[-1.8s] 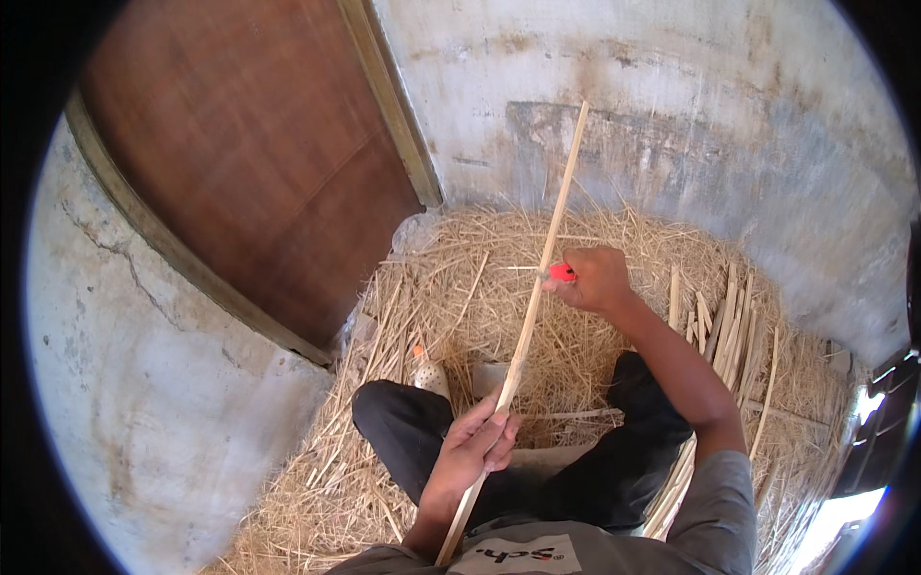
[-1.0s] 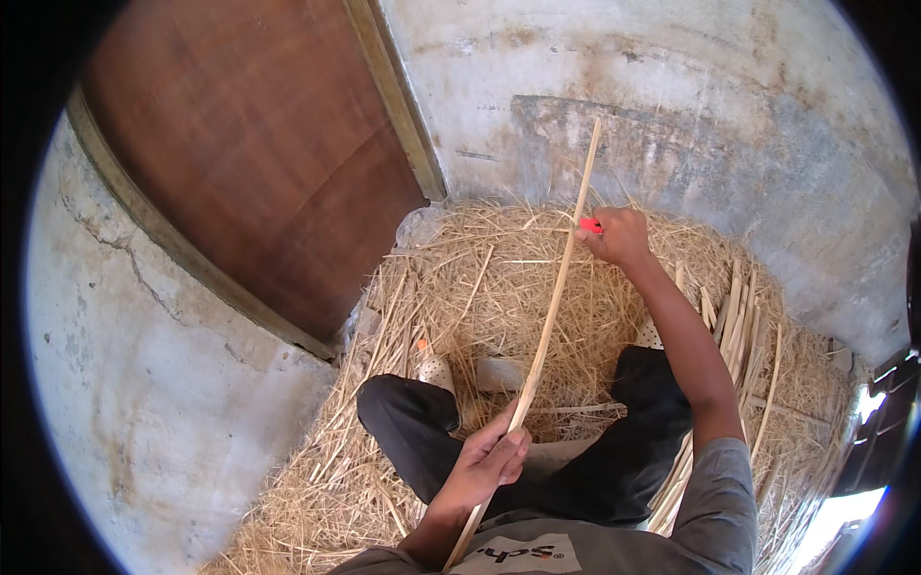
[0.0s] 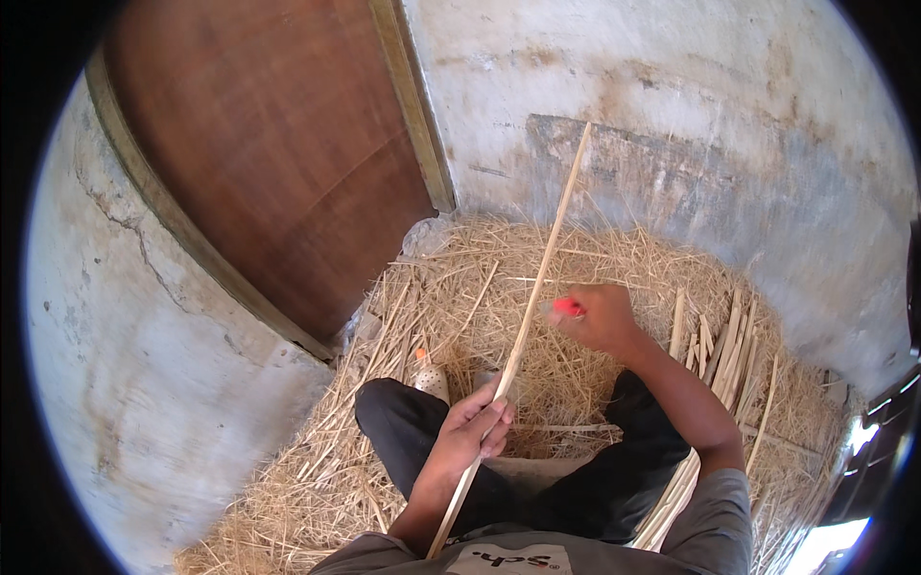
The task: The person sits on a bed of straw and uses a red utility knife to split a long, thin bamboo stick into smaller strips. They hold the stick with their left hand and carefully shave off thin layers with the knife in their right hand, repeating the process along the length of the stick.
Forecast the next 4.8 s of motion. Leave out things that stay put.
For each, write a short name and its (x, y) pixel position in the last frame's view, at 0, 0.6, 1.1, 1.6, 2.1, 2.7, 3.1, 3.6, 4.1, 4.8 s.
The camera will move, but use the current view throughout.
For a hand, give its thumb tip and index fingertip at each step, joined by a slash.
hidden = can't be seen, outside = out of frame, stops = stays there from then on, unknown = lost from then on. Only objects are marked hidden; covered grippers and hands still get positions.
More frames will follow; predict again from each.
long thin bamboo stick: (521, 341) (532, 349) (529, 359) (516, 361) (517, 358) (524, 377) (522, 373) (539, 374) (521, 355) (562, 390)
red utility knife: (567, 306) (567, 299) (571, 311) (543, 338) (548, 320) (573, 293) (576, 275) (602, 266) (560, 296) (653, 230)
left hand: (501, 404)/(509, 372) (517, 415)/(515, 377) (514, 426)/(518, 396) (503, 421)/(500, 381) (504, 418)/(501, 374) (506, 442)/(507, 406) (502, 435)/(505, 398) (511, 442)/(519, 401) (503, 425)/(506, 380) (509, 494)/(523, 450)
right hand: (548, 318)/(573, 310) (545, 312)/(584, 304) (552, 317)/(585, 316) (523, 354)/(561, 341) (528, 341)/(569, 320) (555, 299)/(582, 304) (551, 289)/(580, 295) (581, 262)/(600, 275) (542, 306)/(575, 296) (638, 221)/(648, 235)

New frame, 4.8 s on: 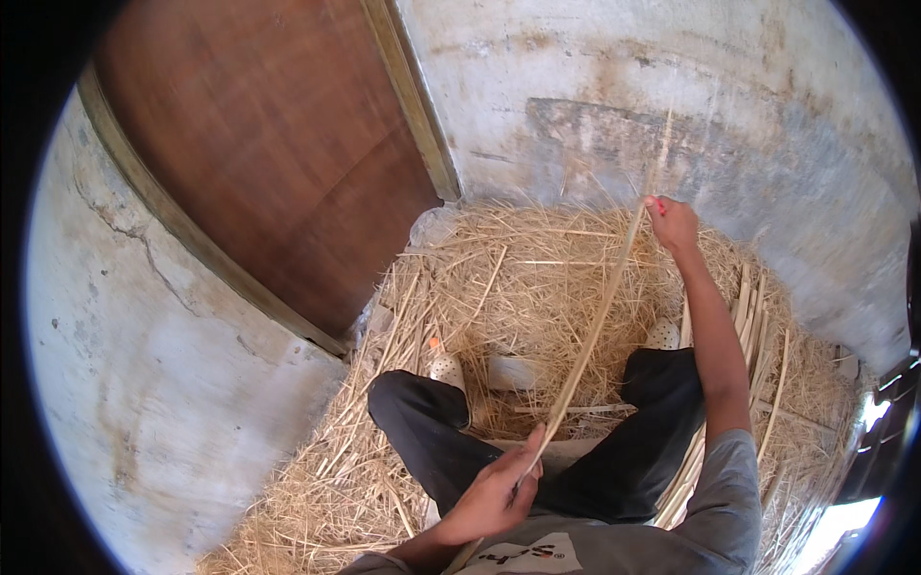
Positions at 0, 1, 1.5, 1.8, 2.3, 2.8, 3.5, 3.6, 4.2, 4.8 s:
long thin bamboo stick: (578, 367) (542, 332) (538, 338) (543, 333) (552, 346) (567, 350) (540, 328) (537, 329) (542, 332) (582, 362)
red utility knife: (659, 206) (578, 289) (562, 314) (577, 270) (610, 213) (679, 195) (563, 301) (559, 312) (570, 291) (656, 209)
left hand: (530, 475)/(542, 430) (530, 413)/(526, 372) (529, 420)/(529, 388) (532, 418)/(525, 374) (529, 444)/(524, 399) (522, 471)/(524, 419) (520, 410)/(526, 368) (520, 409)/(525, 368) (527, 408)/(524, 369) (544, 461)/(546, 423)
right hand: (644, 197)/(655, 211) (555, 303)/(595, 293) (550, 312)/(586, 301) (557, 287)/(594, 273) (592, 215)/(621, 224) (677, 186)/(689, 215) (553, 295)/(579, 285) (550, 302)/(576, 291) (546, 313)/(580, 294) (628, 203)/(636, 219)

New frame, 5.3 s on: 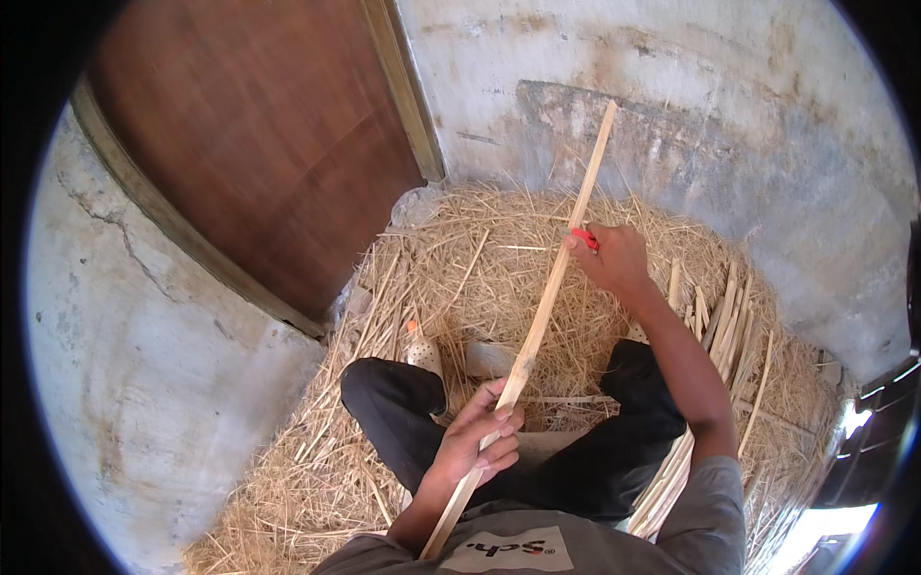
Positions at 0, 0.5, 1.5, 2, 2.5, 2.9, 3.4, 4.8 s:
long thin bamboo stick: (535, 333) (518, 327) (531, 337) (556, 355) (494, 328) (518, 323) (531, 339) (529, 322)
red utility knife: (584, 239) (552, 283) (592, 225) (652, 168) (612, 249) (559, 272) (583, 246) (563, 302)
left hand: (501, 409)/(509, 377) (498, 407)/(501, 372) (502, 440)/(506, 404) (500, 484)/(504, 453) (474, 398)/(480, 375) (492, 397)/(497, 370) (502, 422)/(509, 394) (493, 411)/(505, 379)
right hand: (549, 266)/(580, 267) (528, 306)/(569, 282) (569, 227)/(600, 241) (645, 157)/(662, 178) (585, 247)/(610, 261) (533, 290)/(572, 283) (562, 254)/(587, 256) (542, 324)/(579, 297)

